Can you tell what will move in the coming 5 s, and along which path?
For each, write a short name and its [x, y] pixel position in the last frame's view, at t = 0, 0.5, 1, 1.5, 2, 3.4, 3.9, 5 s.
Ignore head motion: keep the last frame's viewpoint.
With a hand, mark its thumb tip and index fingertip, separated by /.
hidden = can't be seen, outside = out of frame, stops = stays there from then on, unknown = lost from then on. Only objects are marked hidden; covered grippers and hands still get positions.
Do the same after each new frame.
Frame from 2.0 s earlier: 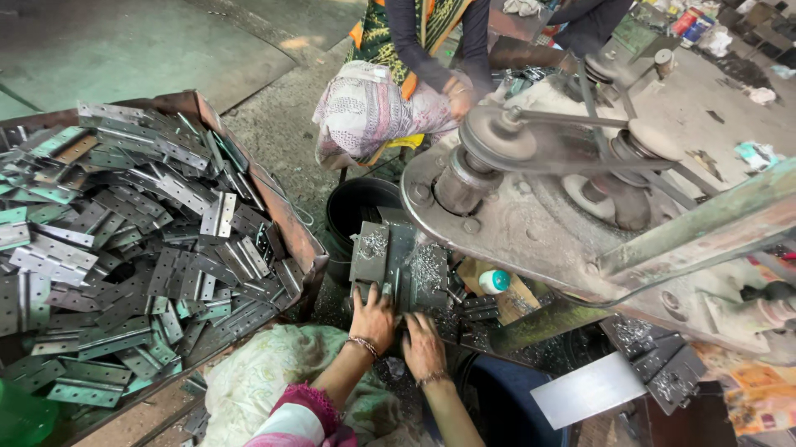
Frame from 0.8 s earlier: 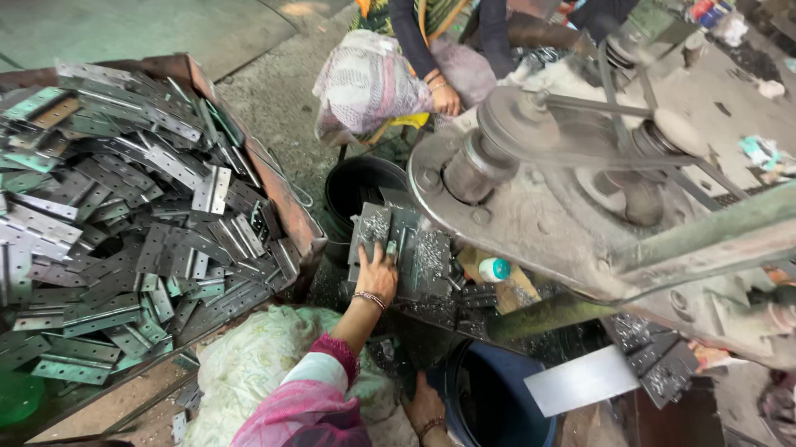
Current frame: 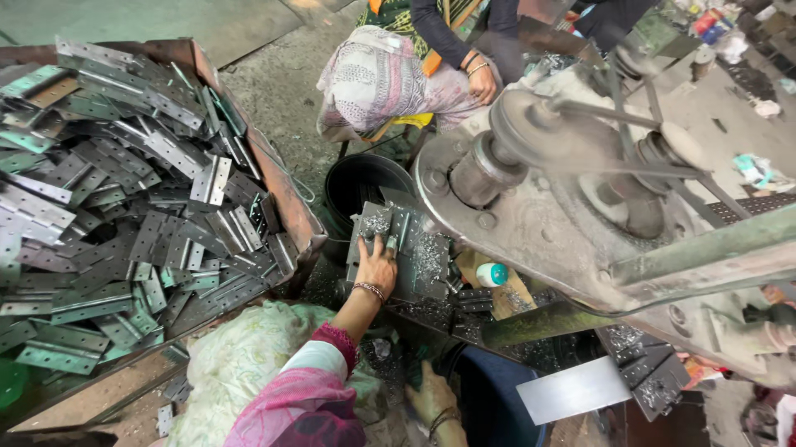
steel butt hinge: hidden hidden hidden [212, 237] [234, 240] [393, 260] [396, 253] [397, 244]
dark green drill press lever: [415, 371] [422, 364] [436, 343] [440, 356] [418, 355] [410, 366] [411, 374] [400, 379]
left hand: [393, 271]/[391, 259] [397, 262]/[400, 244] [229, 287]/[224, 267] [215, 238]/[172, 231] [245, 249]/[227, 241] [394, 292]/[402, 273] [391, 285]/[390, 272] [395, 273]/[393, 259]
right hand: [407, 391]/[428, 364] [410, 385]/[432, 355] [434, 367]/[449, 338] [432, 376]/[445, 341] [415, 379]/[434, 356] [405, 392]/[424, 361] [402, 394]/[425, 360] [392, 392]/[417, 366]

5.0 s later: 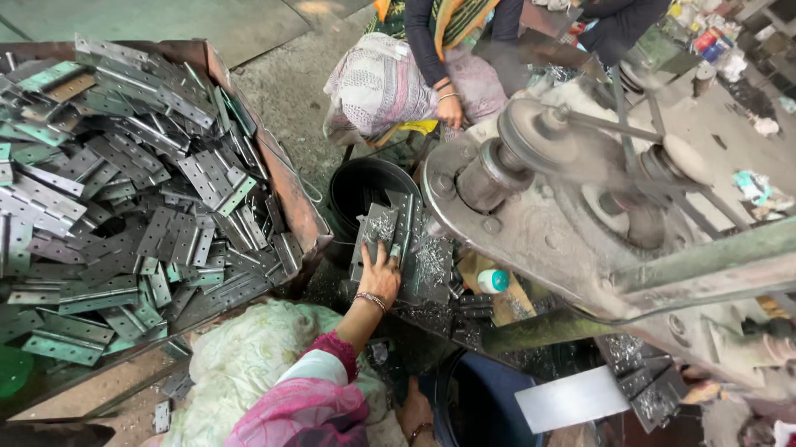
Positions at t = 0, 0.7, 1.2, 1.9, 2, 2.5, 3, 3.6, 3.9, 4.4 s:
steel butt hinge: [399, 247] [402, 236] [406, 229] [398, 290] [399, 289] [431, 286] [401, 275] [398, 261] [403, 250] [403, 242]
dark green drill press lever: [398, 382] [404, 382] [396, 384] [412, 366] [411, 365] hidden hidden [396, 382] [412, 369] [414, 369]
left hand: [396, 276]/[395, 262] [398, 264]/[396, 254] [395, 255]/[397, 242] [379, 318]/[378, 305] [383, 317]/[385, 303] [399, 278]/[403, 268] [393, 301]/[388, 285] [391, 294]/[388, 283] [396, 283]/[393, 274] [396, 271]/[395, 261]
right hand: [390, 395]/[415, 370] [397, 396]/[423, 369] [384, 395]/[410, 370] [403, 384]/[420, 365] [404, 379]/[421, 360] [440, 298]/[447, 290] [402, 337]/[411, 316] [390, 397]/[413, 372] [405, 393]/[424, 369] [410, 392]/[427, 369]

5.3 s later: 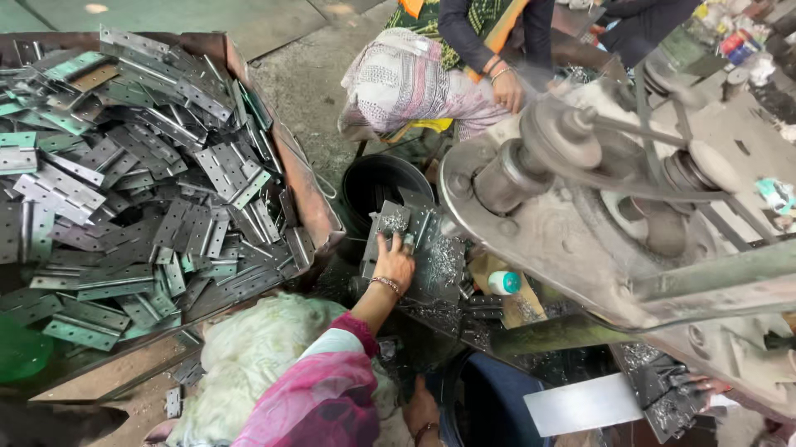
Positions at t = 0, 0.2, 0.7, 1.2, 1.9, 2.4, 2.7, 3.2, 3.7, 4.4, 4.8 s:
steel butt hinge: hidden hidden [189, 227] [179, 224] [409, 268] [409, 256] [408, 255] [412, 256] [410, 247] [416, 236] [416, 229]
dark green drill press lever: [407, 382] [425, 374] [444, 358] [443, 364] [420, 359] [415, 366] [404, 379] [412, 378] [420, 370] [405, 386] [419, 372]
left hand: [409, 265]/[408, 254] [411, 263]/[416, 241] [229, 240]/[220, 221] [185, 228]/[149, 213] [405, 313]/[412, 289] [406, 289]/[410, 273] [406, 289]/[414, 270] [411, 290]/[414, 271] [406, 281]/[401, 273] [406, 264]/[406, 256] [410, 254]/[408, 247]
right hand: [396, 393]/[422, 370] [414, 392]/[435, 362] [436, 378]/[454, 348] [437, 383]/[454, 355] [413, 378]/[430, 362] [408, 387]/[428, 362] [399, 400]/[420, 373] [408, 397]/[430, 367] [413, 391]/[431, 368] [400, 395]/[427, 371] [411, 394]/[430, 373]

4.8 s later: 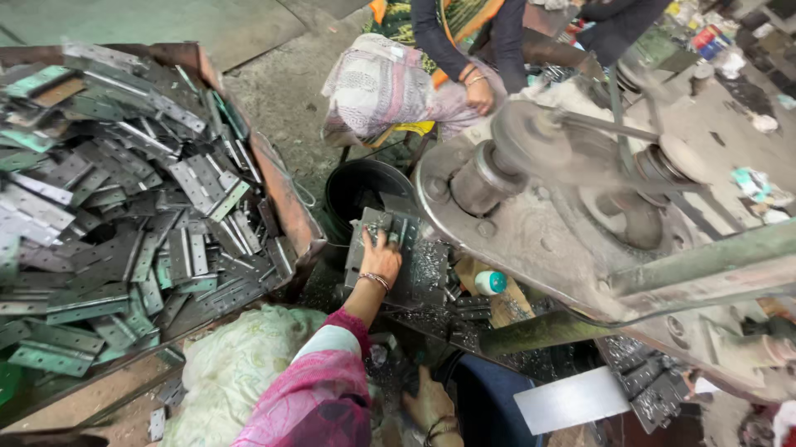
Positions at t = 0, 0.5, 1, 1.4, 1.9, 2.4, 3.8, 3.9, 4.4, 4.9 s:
steel butt hinge: [400, 233] [397, 233] [388, 286] [395, 296] [418, 289] [396, 278] [394, 255] [395, 252] [397, 240] [401, 236]
left hand: [395, 258]/[394, 251] [393, 253]/[388, 244] [380, 304]/[376, 291] [373, 285]/[376, 274] [368, 274]/[370, 257] [391, 305]/[381, 292] [383, 283]/[379, 275] [386, 280]/[383, 270] [387, 270]/[386, 260] [388, 274]/[388, 261]

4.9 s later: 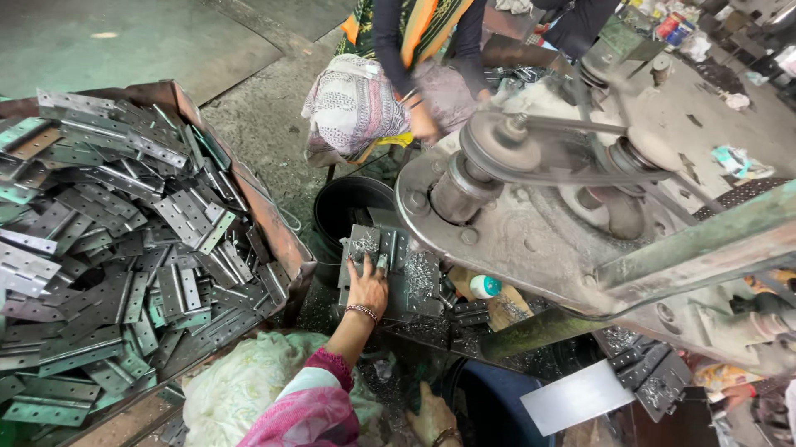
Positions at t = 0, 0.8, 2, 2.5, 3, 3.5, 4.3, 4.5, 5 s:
steel butt hinge: hidden [250, 263] [336, 289] [388, 288] [389, 282] [392, 278] [383, 280] [380, 291] [401, 324]
dark green drill press lever: [413, 392] [435, 367] [417, 376] [410, 381] [416, 381] [421, 369] hidden hidden hidden
left hand: [384, 288]/[383, 275] [272, 272]/[267, 257] [326, 293]/[314, 260] [398, 327]/[398, 307] [388, 318]/[390, 297] [391, 318]/[392, 294] [386, 313]/[390, 287] [379, 325]/[385, 301] [381, 317]/[390, 297]
right hand: [406, 418]/[425, 382] [432, 388]/[447, 348] [412, 398]/[427, 376] [407, 400]/[423, 376] [410, 403]/[425, 381] [420, 391]/[433, 368] [393, 386]/[413, 362] [388, 368]/[407, 348] [411, 343]/[425, 317]

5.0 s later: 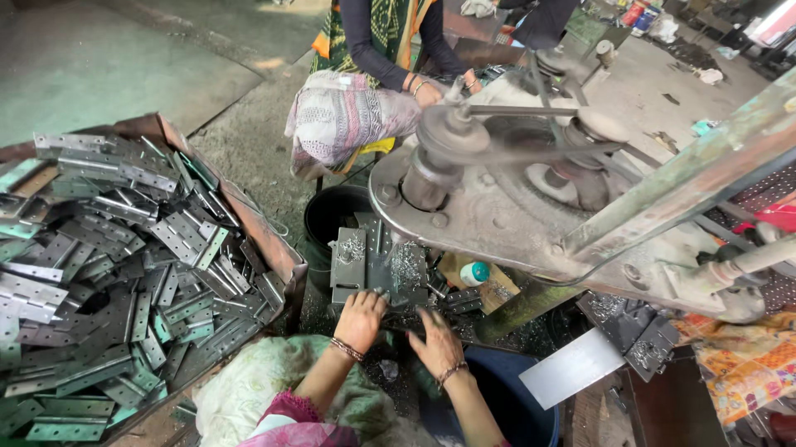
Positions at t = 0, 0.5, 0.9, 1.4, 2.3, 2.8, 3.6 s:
steel butt hinge: [398, 318] [393, 300] [393, 299] [392, 299] [404, 295] [373, 284] [379, 271]
left hand: [378, 313]/[384, 293] [369, 307]/[375, 292] [374, 303]/[377, 289] [380, 308]/[377, 292] [387, 297]/[384, 282] [381, 332]/[384, 301] [382, 298]/[379, 281]
right hand: [409, 334]/[420, 308] [396, 303]/[403, 295] [398, 301]/[405, 295] [400, 308]/[406, 301] [409, 301]/[412, 295] [416, 342]/[416, 330] [414, 377]/[426, 346]

